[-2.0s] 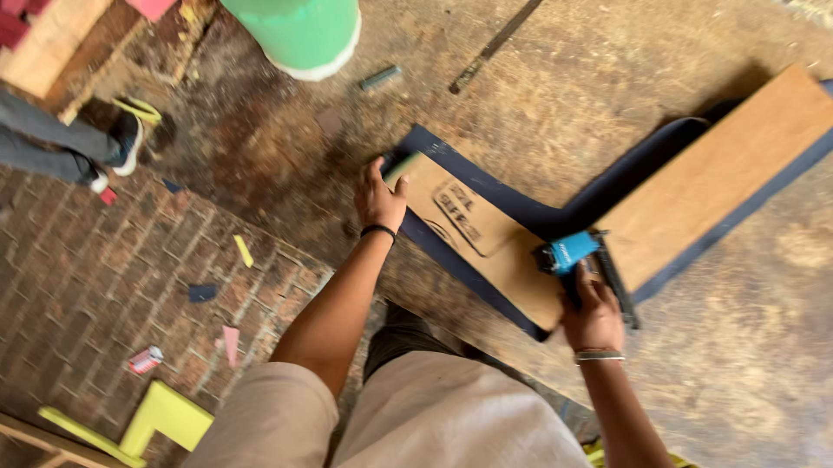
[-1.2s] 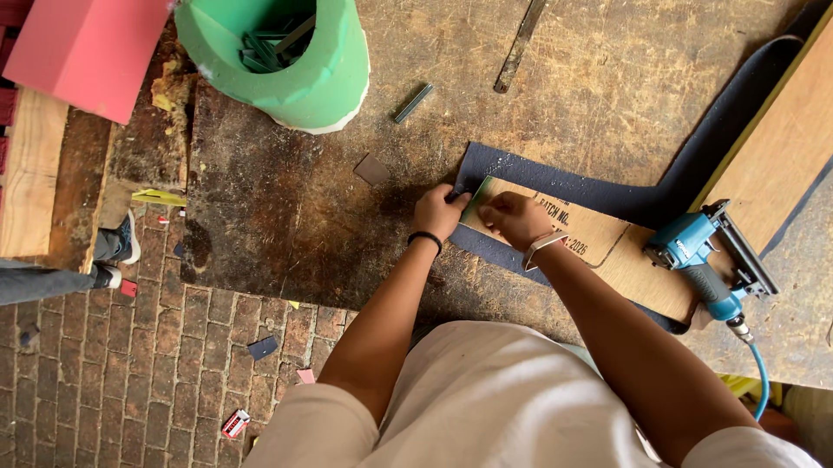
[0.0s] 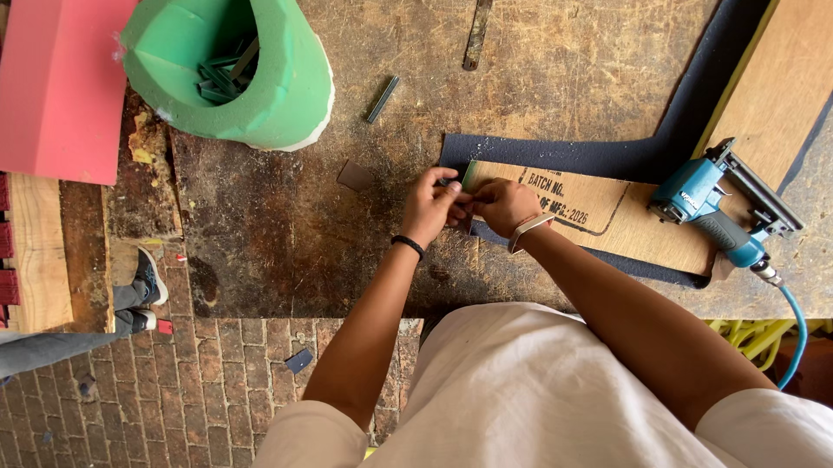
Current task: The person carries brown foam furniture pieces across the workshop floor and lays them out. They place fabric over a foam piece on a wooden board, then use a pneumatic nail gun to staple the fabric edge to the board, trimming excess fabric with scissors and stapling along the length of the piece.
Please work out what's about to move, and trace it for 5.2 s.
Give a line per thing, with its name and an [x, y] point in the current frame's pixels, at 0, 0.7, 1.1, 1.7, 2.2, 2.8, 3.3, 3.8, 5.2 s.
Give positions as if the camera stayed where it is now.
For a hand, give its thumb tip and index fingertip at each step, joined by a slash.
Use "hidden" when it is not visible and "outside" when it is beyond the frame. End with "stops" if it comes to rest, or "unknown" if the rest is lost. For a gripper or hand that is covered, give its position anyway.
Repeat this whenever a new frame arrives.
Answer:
blue pneumatic staple gun: [716, 202] [738, 203] [651, 205] [515, 210] [671, 210] [668, 214] [668, 214] [682, 208] [619, 183]
left hand: [459, 192]/[455, 181] [474, 201]/[477, 180] [482, 201]/[492, 164] [495, 186]/[497, 158] [445, 187]/[433, 205] [455, 193]/[467, 188] [475, 203]/[487, 192] [513, 218]/[506, 183] [481, 223]/[476, 216]
right hand: [465, 210]/[471, 204] [617, 203]/[651, 179] [621, 231]/[650, 208] [515, 236]/[534, 229] [638, 235]/[676, 190] [467, 188]/[475, 205] [482, 193]/[494, 208] [646, 244]/[701, 193] [486, 216]/[477, 217]

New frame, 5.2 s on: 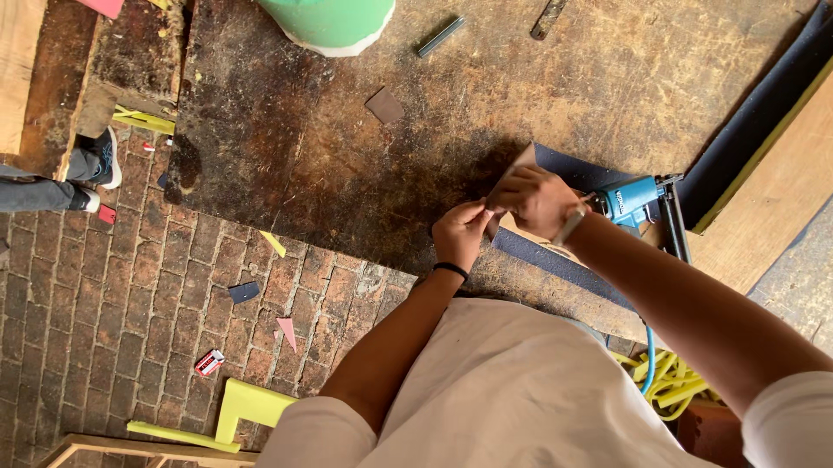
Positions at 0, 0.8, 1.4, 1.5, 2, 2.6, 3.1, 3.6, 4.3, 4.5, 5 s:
L-shaped wooden panel with foam and fabric cover: [768, 202] [768, 202] [768, 202] [768, 202] [768, 202] [768, 202] [768, 202] [769, 244] [727, 292] [729, 290] [781, 246]
blue pneumatic staple gun: [640, 211] [648, 208] [554, 196] [558, 200] [599, 213] [637, 224] [637, 224] [651, 242] [523, 314] [526, 308] [608, 366]
left hand: [490, 210]/[486, 202] [501, 208]/[504, 198] [509, 204]/[512, 199] [507, 203]/[513, 197] [503, 206]/[497, 206] [492, 222]/[482, 236] [481, 225]/[497, 168] [510, 224]/[518, 180] [513, 252]/[523, 215] [513, 250]/[523, 213] [521, 235]/[516, 188]
right hand: [500, 203]/[491, 202] [619, 245]/[673, 208] [560, 229]/[581, 224] [563, 233]/[585, 229] [593, 233]/[612, 214] [502, 248]/[493, 205] [486, 208]/[489, 204] [582, 257]/[648, 229] [490, 316]/[500, 326] [494, 312]/[503, 325] [565, 350]/[565, 357]

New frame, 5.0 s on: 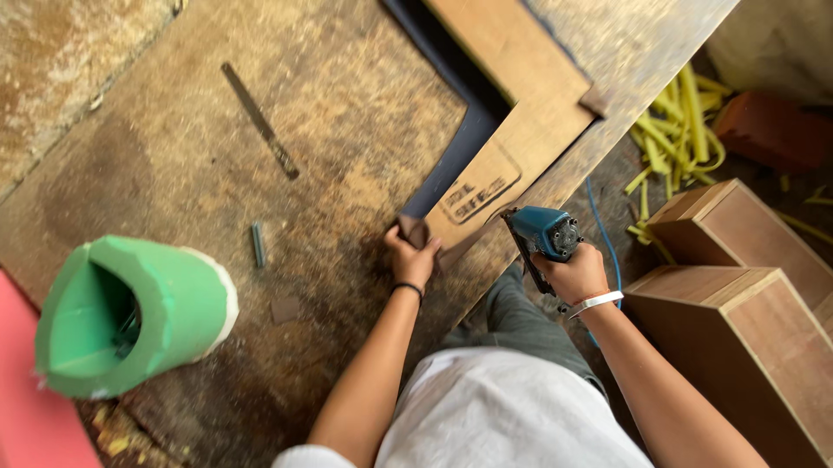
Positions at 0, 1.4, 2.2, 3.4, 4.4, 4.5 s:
L-shaped wooden panel with foam and fabric cover: [514, 58] [424, 97] [453, 235] [470, 261] [481, 246] [481, 246]
blue pneumatic staple gun: [544, 237] outside outside stops
left hand: [436, 241]/[395, 227] [452, 110]/[381, 104] [470, 196]/[420, 195] [453, 104]/[451, 120] [452, 94]/[452, 101] [451, 93]/[452, 102]
right hand: [536, 257]/[547, 259] [559, 27]/outside [495, 82]/[483, 55] [509, 101]/[510, 103] [499, 97]/[493, 100] [498, 103]/[493, 105]

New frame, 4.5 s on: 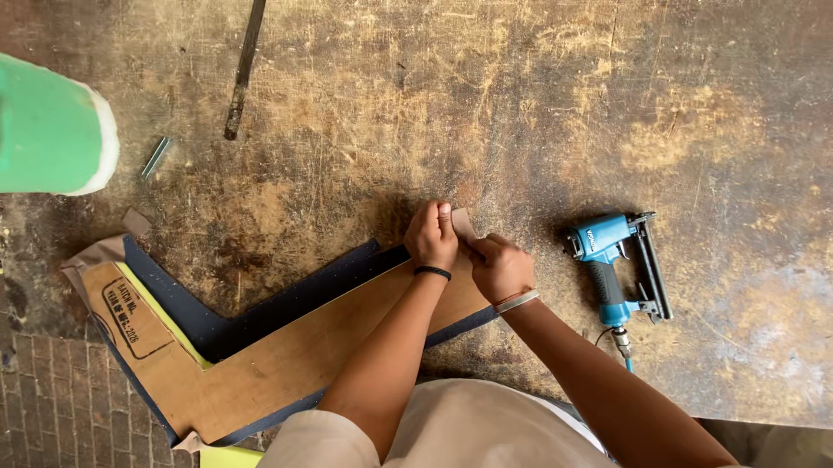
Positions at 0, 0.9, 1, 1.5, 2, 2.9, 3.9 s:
L-shaped wooden panel with foam and fabric cover: [284, 361] [290, 354] [291, 353] [292, 348] [286, 342] stops
blue pneumatic staple gun: [614, 260] [620, 250] [621, 245] [502, 240] [615, 239] [615, 239] [549, 263]
left hand: [446, 201]/[445, 206] [460, 223]/[444, 235] [460, 222]/[445, 234] [457, 217]/[449, 231] [452, 253]/[437, 229] [474, 260]/[437, 222] [497, 275]/[453, 213]
right hand: [476, 248]/[471, 244] [590, 273]/[640, 243] [595, 266]/[634, 242] [514, 258]/[538, 244] [543, 291]/[573, 233] [484, 302]/[483, 300] [555, 282]/[568, 267]

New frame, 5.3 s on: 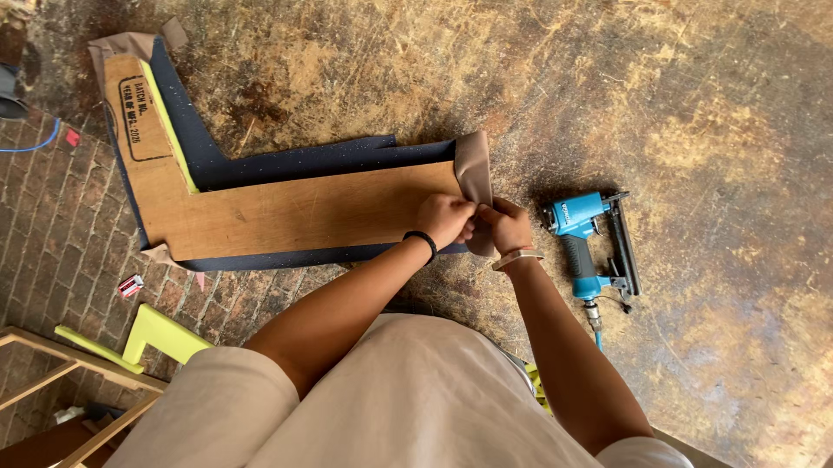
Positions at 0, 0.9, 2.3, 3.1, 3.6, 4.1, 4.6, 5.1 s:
L-shaped wooden panel with foam and fabric cover: [267, 218] [267, 218] [267, 218] [247, 204] [371, 166] [358, 164] [327, 144] [327, 144]
blue pneumatic staple gun: [590, 238] [590, 238] [508, 201] [481, 217] [442, 196] [443, 182] [428, 145] [390, 173]
left hand: [471, 206]/[475, 212] [468, 207]/[462, 214] [467, 201]/[444, 196] [309, 242]/[304, 163] [365, 162]/[368, 138] [290, 162]/[288, 154] [238, 133]/[236, 125] [201, 83]/[208, 82]
right hand: [482, 206]/[483, 197] [501, 186]/[469, 191] [507, 220]/[528, 214] [476, 223]/[491, 237] [451, 229]/[467, 187] [447, 216]/[475, 175] [439, 173]/[458, 138] [224, 105]/[228, 87]

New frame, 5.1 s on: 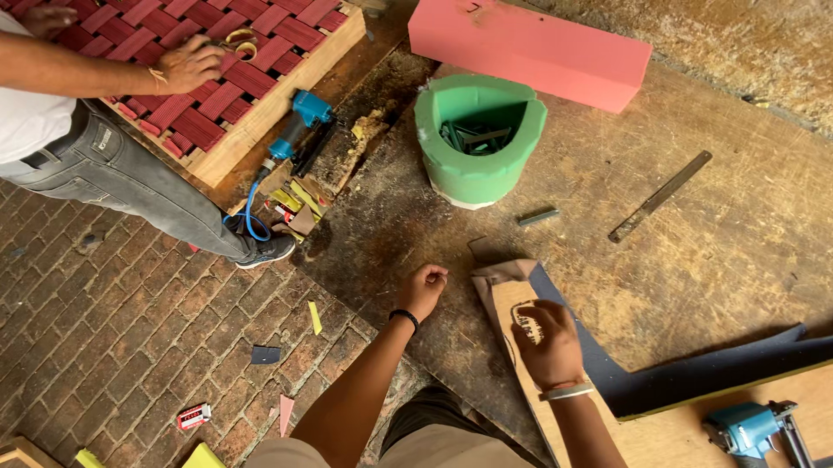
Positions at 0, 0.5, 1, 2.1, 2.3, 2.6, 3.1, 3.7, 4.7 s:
L-shaped wooden panel with foam and fabric cover: [696, 436] [696, 436] [696, 436] [696, 436] [696, 436] [696, 436] [696, 457] [675, 443] [693, 448]
large brass-handled scissors: [232, 45] [232, 45] [232, 45] [427, 319] [494, 428] outside [751, 464] [646, 361] [644, 304]
left hand: [444, 277]/[445, 275] [398, 275]/[400, 272] [336, 170]/[340, 165] [427, 361]/[446, 351] [476, 435]/[498, 433] [594, 427]/[607, 419] [604, 387]/[597, 380] [600, 375]/[589, 378] [598, 417]/[584, 399]
right hand: [520, 330]/[526, 314] [482, 284]/[488, 270] [387, 216]/[404, 192] [447, 379]/[449, 357] [485, 466]/[493, 450] outside outside [701, 355]/[705, 335] [662, 355]/[699, 365]

